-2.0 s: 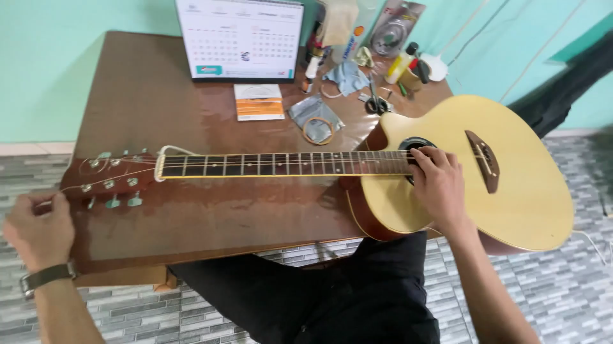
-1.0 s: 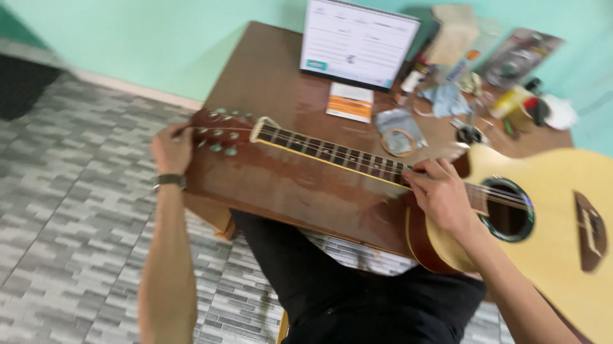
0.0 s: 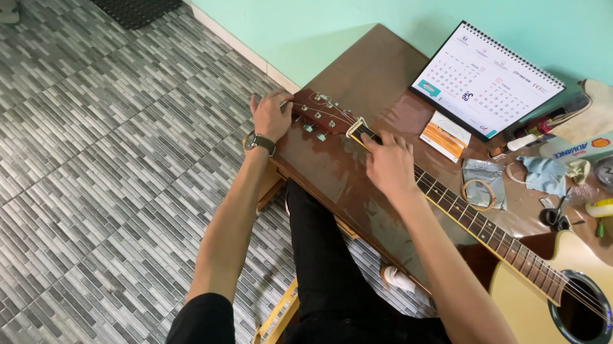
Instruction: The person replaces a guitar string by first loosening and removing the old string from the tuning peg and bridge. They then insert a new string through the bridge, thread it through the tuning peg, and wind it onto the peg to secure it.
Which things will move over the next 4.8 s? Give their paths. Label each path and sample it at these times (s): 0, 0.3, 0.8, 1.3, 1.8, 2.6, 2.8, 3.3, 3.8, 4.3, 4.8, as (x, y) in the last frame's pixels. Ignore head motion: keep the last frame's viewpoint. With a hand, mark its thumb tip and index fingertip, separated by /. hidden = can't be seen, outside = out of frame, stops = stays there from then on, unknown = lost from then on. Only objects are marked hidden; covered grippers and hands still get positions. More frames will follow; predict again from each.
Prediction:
acoustic guitar: (517, 260) (516, 259) (520, 261) (523, 263) (524, 263) (527, 264) (526, 263) (527, 264) (527, 263) (526, 262) (505, 260)
guitar string: (321, 112) (320, 109) (322, 106) (321, 105) (322, 105) (324, 104) (324, 103) (325, 103) (323, 104) (331, 105) (335, 107)
left hand: (291, 104)/(293, 98) (301, 122)/(295, 116) (297, 115)/(296, 112) (293, 109)/(294, 125) (292, 109)/(296, 126) (299, 121)/(294, 112) (299, 115)/(293, 123) (297, 115)/(294, 117) (299, 122)/(295, 111) (301, 119)/(298, 108) (298, 112)/(294, 111)
right hand: (371, 156)/(364, 138) (374, 156)/(363, 140) (376, 155)/(369, 136) (377, 155)/(369, 135) (378, 155)/(371, 136) (378, 155)/(373, 134) (379, 155)/(373, 134) (378, 155)/(375, 133) (378, 155)/(377, 142) (379, 157)/(388, 134) (504, 276)/(547, 270)

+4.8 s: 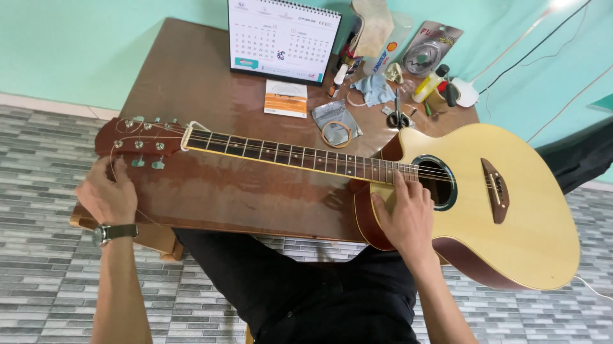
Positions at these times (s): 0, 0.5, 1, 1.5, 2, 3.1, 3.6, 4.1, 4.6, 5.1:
right hand: (374, 196)/(398, 172) (338, 193)/(350, 170) (306, 168)/(306, 160) (309, 173)/(310, 150) (305, 170)/(303, 157) (307, 171)/(308, 155) (307, 171)/(313, 162) (306, 170)/(310, 158) (308, 172)/(310, 159) (275, 160)/(281, 151)

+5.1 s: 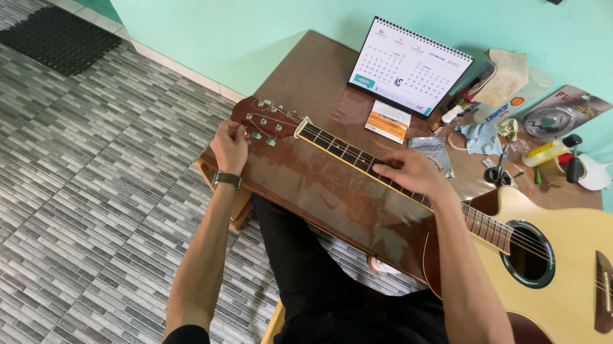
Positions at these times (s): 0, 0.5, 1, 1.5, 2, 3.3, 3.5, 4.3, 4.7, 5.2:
left hand: (242, 127)/(242, 126) (237, 126)/(236, 124) (241, 126)/(243, 132) (250, 134)/(241, 125) (251, 133)/(242, 128) (245, 142)/(238, 133) (245, 134)/(237, 140) (238, 130)/(247, 139) (243, 138)/(236, 136) (241, 132)/(242, 138)
right hand: (373, 168)/(379, 163) (379, 161)/(385, 166) (369, 175)/(381, 163) (372, 169)/(380, 166) (370, 171)/(379, 167) (372, 166)/(377, 171) (373, 157)/(377, 170) (379, 154)/(383, 168) (378, 157)/(383, 172) (372, 158)/(380, 174)

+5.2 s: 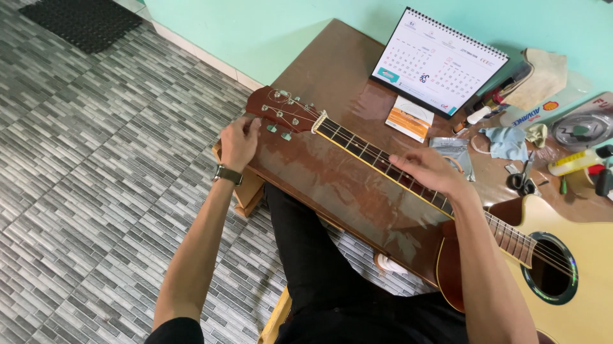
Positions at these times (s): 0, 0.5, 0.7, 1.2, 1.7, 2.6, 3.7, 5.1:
acoustic guitar: (494, 229) (494, 231) (494, 231) (493, 230) (490, 230) (466, 221) stops
guitar string: (284, 112) (285, 112) (286, 112) (285, 113) (287, 116) (274, 112) (282, 115) (273, 96)
left hand: (260, 120)/(260, 127) (265, 131)/(258, 120) (261, 125)/(257, 121) (264, 123)/(259, 126) (272, 113)/(273, 113) (269, 112)/(274, 110) (277, 108)/(275, 111) (277, 101)/(278, 91)
right hand: (393, 157)/(399, 174) (398, 160)/(400, 170) (397, 155)/(402, 173) (393, 157)/(398, 173) (387, 162)/(396, 172) (289, 133)/(289, 130) (295, 106)/(299, 97) (272, 89)/(267, 85)

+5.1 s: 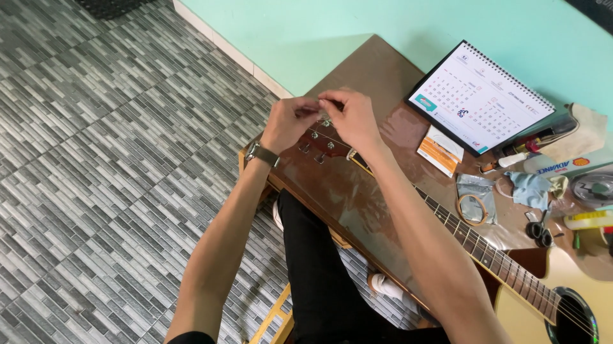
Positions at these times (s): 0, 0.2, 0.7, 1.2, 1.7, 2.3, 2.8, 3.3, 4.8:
guitar string: (319, 110) (307, 109) (293, 115) (299, 120) (298, 117) (299, 123) (293, 119) (298, 120) (294, 111)
left hand: (321, 115)/(324, 105) (303, 103)/(303, 99) (291, 114)/(287, 113) (291, 121)/(288, 119) (281, 106)/(291, 98) (290, 121)/(291, 120) (291, 118)/(292, 119) (294, 121)/(294, 120) (292, 111)/(289, 106)
right hand: (321, 103)/(317, 98) (322, 112)/(323, 97) (298, 118)/(303, 130) (271, 145)/(276, 141) (286, 151)/(280, 143) (317, 129)/(319, 133) (293, 113)/(297, 108) (309, 125)/(295, 120) (298, 113)/(290, 108)

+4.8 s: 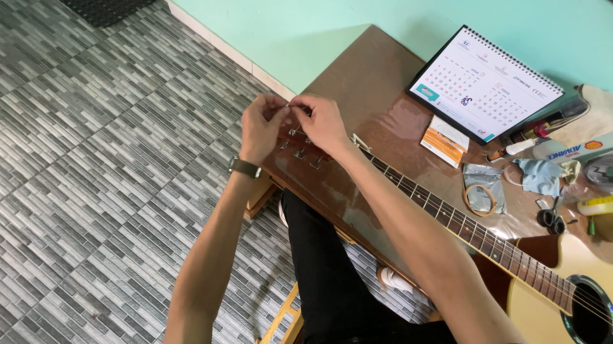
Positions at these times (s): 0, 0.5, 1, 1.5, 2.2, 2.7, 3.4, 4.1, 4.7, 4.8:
guitar string: (289, 109) (293, 123) (288, 125) (282, 125) (283, 132) (280, 126) (281, 125) (288, 128) (283, 125) (282, 125)
left hand: (288, 109)/(284, 104) (281, 129)/(284, 122) (279, 123)/(277, 125) (276, 124)/(275, 127) (282, 136)/(279, 129) (279, 131)/(277, 126) (277, 139)/(281, 131) (283, 132)/(288, 124) (275, 126)/(282, 120) (276, 126)/(281, 120)
right hand: (293, 110)/(286, 106) (296, 117)/(292, 116) (295, 114)/(292, 111) (287, 123)/(279, 124) (284, 132)/(281, 128) (289, 123)/(280, 121) (295, 130)/(283, 119) (292, 121)/(288, 123) stops

